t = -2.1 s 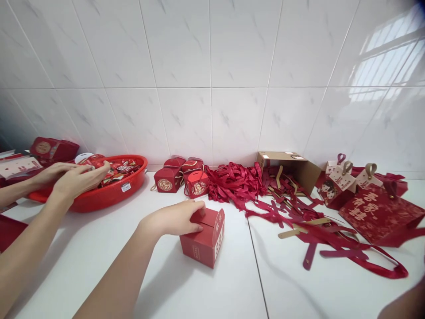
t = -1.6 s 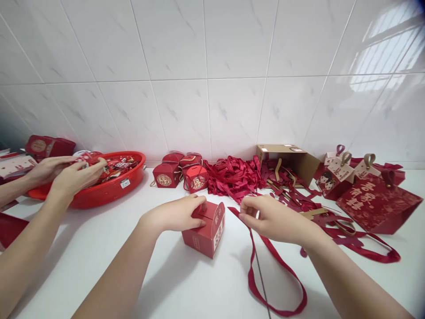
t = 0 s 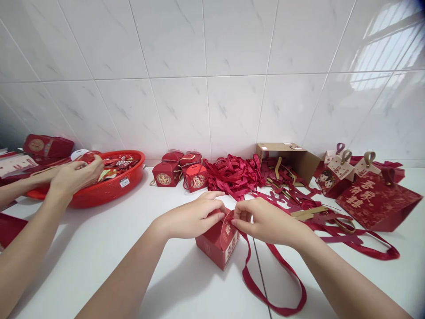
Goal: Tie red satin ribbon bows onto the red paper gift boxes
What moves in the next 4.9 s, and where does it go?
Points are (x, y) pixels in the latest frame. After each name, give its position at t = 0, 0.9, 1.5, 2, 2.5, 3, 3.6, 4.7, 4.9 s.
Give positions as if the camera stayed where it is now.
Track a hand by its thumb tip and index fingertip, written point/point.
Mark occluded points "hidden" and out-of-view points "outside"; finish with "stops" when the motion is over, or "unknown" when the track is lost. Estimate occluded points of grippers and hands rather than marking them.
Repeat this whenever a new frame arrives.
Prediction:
red paper gift box with rounded flaps: (218, 239) (217, 235) (219, 235) (219, 241) (226, 246) (224, 247) (223, 256) (228, 249) (233, 248)
red satin ribbon: (274, 257) (257, 218) (259, 247) (244, 238) (250, 240) (249, 240) (248, 245) (249, 243) (255, 240)
left hand: (225, 213)/(225, 222) (213, 205)/(208, 200) (219, 211)/(210, 210) (214, 216)/(213, 208) (219, 222)/(218, 210) (217, 223)/(218, 212) (215, 214)/(203, 220) (215, 227)/(201, 242) (219, 225)/(202, 238)
right hand: (237, 222)/(242, 230) (293, 186)/(286, 190) (268, 251)/(269, 255) (226, 211)/(229, 221) (227, 216)/(238, 225) (231, 218)/(238, 228) (222, 219)/(232, 230) (226, 219)/(245, 225) (231, 214)/(248, 221)

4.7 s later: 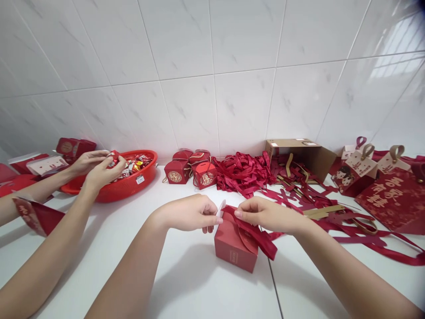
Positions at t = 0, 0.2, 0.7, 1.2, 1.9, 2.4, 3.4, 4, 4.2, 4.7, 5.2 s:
red paper gift box with rounded flaps: (236, 243) (241, 241) (243, 238) (243, 238) (244, 237) (244, 237) (246, 243) (248, 248) (247, 248) (246, 249) (247, 253)
red satin ribbon: (258, 237) (264, 235) (262, 234) (260, 235) (252, 232) (252, 230) (252, 226) (254, 233) (251, 231) (250, 233) (225, 233)
left hand: (224, 221)/(211, 235) (227, 220)/(212, 232) (229, 217)/(212, 225) (232, 217)/(211, 224) (225, 197)/(219, 206) unknown
right hand: (234, 214)/(253, 221) (240, 209)/(257, 217) (237, 205)/(254, 213) (234, 208)/(254, 214) (233, 207)/(251, 217) (270, 194)/(289, 209) (258, 231)/(270, 236) (265, 224)/(290, 234) (268, 223)/(283, 232) (283, 232)/(297, 246) (288, 244)/(300, 244)

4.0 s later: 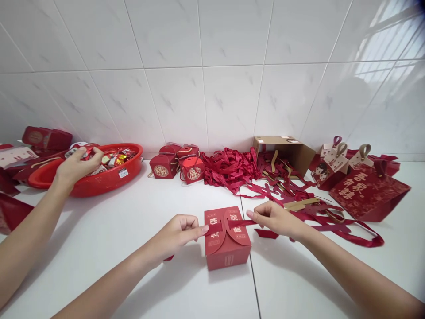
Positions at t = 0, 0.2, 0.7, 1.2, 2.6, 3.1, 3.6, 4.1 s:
red satin ribbon: (234, 224) (232, 223) (230, 225) (207, 226) (255, 195) (249, 190) (250, 188) (249, 203)
left hand: (211, 225)/(191, 238) (207, 226)/(190, 240) (204, 224)/(186, 236) (184, 229)/(181, 232) (177, 163)/(178, 166) (196, 145)/(199, 145) (196, 143)/(202, 144) (199, 147)/(200, 146)
right hand: (245, 216)/(268, 225) (248, 215)/(262, 223) (262, 224)/(274, 235) (267, 235)/(277, 234) (277, 154)/(266, 151) (258, 142)/(254, 156) (271, 137)/(258, 148) (254, 141)/(247, 140)

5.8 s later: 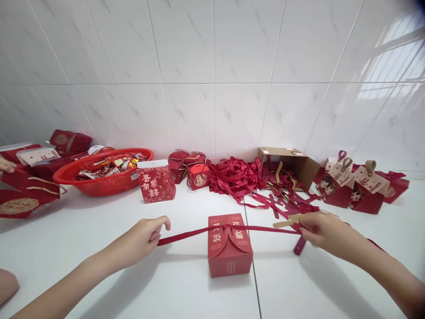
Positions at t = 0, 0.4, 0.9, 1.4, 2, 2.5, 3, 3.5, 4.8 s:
red paper gift box with rounded flaps: (229, 245) (230, 246) (231, 246) (231, 245) (234, 265) (234, 265) (234, 265) (234, 265) (242, 244)
red satin ribbon: (227, 227) (229, 227) (229, 225) (230, 229) (232, 230) (232, 235) (235, 236) (229, 232) (242, 223)
left hand: (160, 235)/(167, 234) (212, 225)/(211, 221) (221, 228)/(213, 219) (219, 229)/(205, 223) (204, 242)/(200, 247) (221, 236)/(231, 244) (226, 239)/(236, 246) (209, 228)/(211, 233) (210, 227)/(209, 203)
right hand: (296, 223)/(297, 230) (245, 236)/(239, 208) (236, 243)/(228, 220) (247, 233)/(256, 224) (260, 222)/(265, 236) (232, 235)/(233, 241) (241, 248)/(245, 244) (252, 243)/(261, 241) (256, 268)/(256, 213)

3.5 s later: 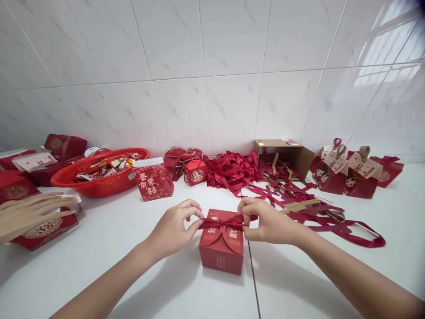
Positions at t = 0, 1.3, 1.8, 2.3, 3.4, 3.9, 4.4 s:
red paper gift box with rounded flaps: (222, 242) (233, 233) (299, 204) (351, 182) stops
red satin ribbon: (222, 223) (231, 213) (305, 190) (358, 173) stops
red floral gift box with gold characters: (154, 180) (154, 180) (154, 180) (154, 180) (153, 180) (167, 188) (214, 222)
left hand: (204, 221)/(206, 226) (205, 220)/(205, 198) (206, 214)/(208, 201) (210, 220)/(210, 204) (157, 191)/(133, 183) (168, 196)/(158, 188) (211, 232)/(210, 212)
right hand: (246, 232)/(253, 230) (249, 255)/(249, 204) unknown

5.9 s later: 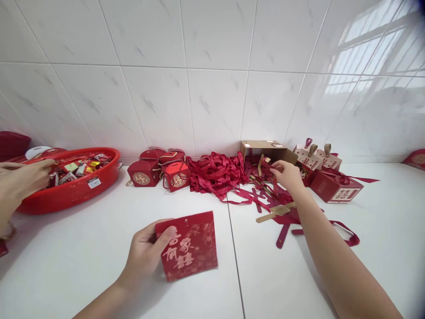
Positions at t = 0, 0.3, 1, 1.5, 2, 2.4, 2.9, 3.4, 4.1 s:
red floral gift box with gold characters: (188, 245) (195, 233) (195, 233) (195, 233) (195, 233) (195, 233) hidden hidden (199, 235)
maroon handle strap: (268, 168) (218, 209) (227, 297) (220, 298) (223, 277) (211, 304) (213, 288) (206, 290) (191, 288)
left hand: (176, 226)/(179, 224) (170, 193)/(179, 186) (218, 279)/(243, 285) (220, 273)/(233, 291) (215, 261)/(236, 284) (212, 266)/(232, 287) (212, 257)/(239, 282) (208, 254)/(231, 283) (186, 227)/(178, 235)
right hand: (270, 169)/(270, 169) (266, 188)/(253, 197) (243, 294)/(253, 284) (233, 286)/(252, 285) (249, 257)/(224, 287) (248, 276)/(230, 282) (250, 267)/(226, 290) (243, 277)/(228, 303) (251, 260)/(240, 275)

